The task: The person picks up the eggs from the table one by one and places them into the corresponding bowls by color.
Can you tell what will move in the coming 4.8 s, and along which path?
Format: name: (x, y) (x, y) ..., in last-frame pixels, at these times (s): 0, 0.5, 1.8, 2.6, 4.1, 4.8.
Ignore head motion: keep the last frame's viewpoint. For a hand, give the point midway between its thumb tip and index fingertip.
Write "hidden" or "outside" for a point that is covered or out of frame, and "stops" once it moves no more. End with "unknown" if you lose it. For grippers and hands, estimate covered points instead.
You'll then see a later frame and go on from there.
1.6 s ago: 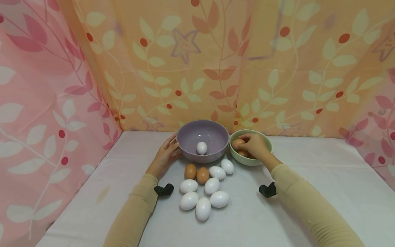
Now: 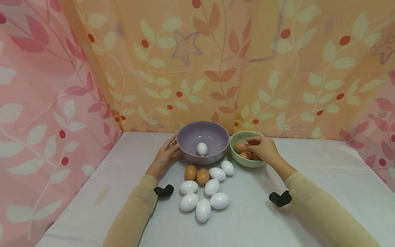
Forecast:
right hand: (246, 145) (241, 154) (227, 182) (223, 195) (220, 203) (220, 204)

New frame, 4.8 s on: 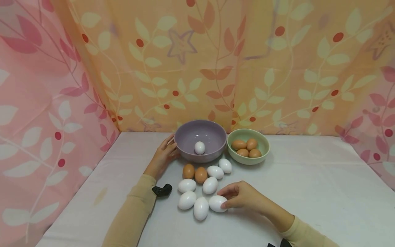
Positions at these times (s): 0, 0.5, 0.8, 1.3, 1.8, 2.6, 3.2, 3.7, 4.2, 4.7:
white egg: (218, 204) (218, 197) (218, 183) (214, 160) (210, 146) (206, 136) (203, 134) (201, 134) (202, 136) (201, 139)
right hand: (219, 202) (220, 196) (220, 181) (216, 159) (211, 144) (207, 134) (203, 133) (201, 133) (201, 135) (200, 139)

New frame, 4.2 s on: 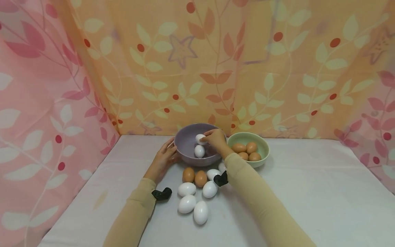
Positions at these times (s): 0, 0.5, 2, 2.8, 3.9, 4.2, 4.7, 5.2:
right hand: (201, 138) (200, 142) (200, 138) (210, 152) (213, 175) (213, 178) (211, 181) (209, 182)

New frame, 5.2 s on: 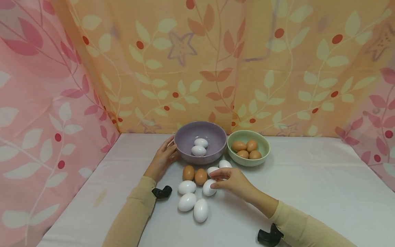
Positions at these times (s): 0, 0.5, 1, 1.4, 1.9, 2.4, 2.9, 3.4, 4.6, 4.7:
white egg: (210, 187) (209, 188) (209, 191) (209, 189) (209, 177) (205, 161) (202, 152) (200, 145) (199, 140) (199, 140)
right hand: (209, 181) (210, 185) (208, 190) (208, 188) (209, 176) (205, 159) (201, 149) (199, 142) (199, 139) (199, 139)

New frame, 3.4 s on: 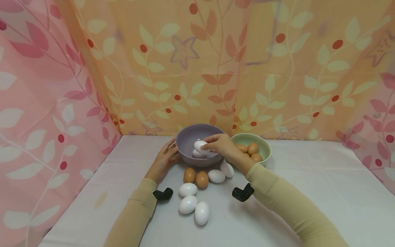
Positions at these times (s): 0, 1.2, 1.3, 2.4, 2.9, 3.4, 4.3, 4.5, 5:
right hand: (201, 144) (200, 141) (200, 141) (200, 149) (200, 150) (202, 141) (217, 154) (219, 158) (220, 166)

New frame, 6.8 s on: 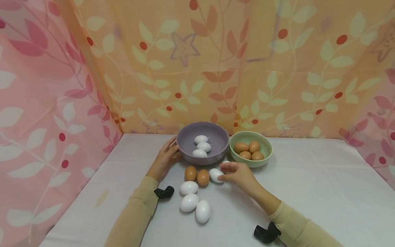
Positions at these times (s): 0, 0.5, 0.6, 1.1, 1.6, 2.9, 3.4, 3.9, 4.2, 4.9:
white egg: (217, 176) (216, 176) (216, 176) (216, 177) (217, 174) (206, 150) (201, 145) (197, 142) (196, 140) (194, 144)
right hand: (217, 172) (215, 177) (215, 177) (216, 177) (217, 174) (206, 149) (201, 144) (196, 142) (195, 141) (193, 144)

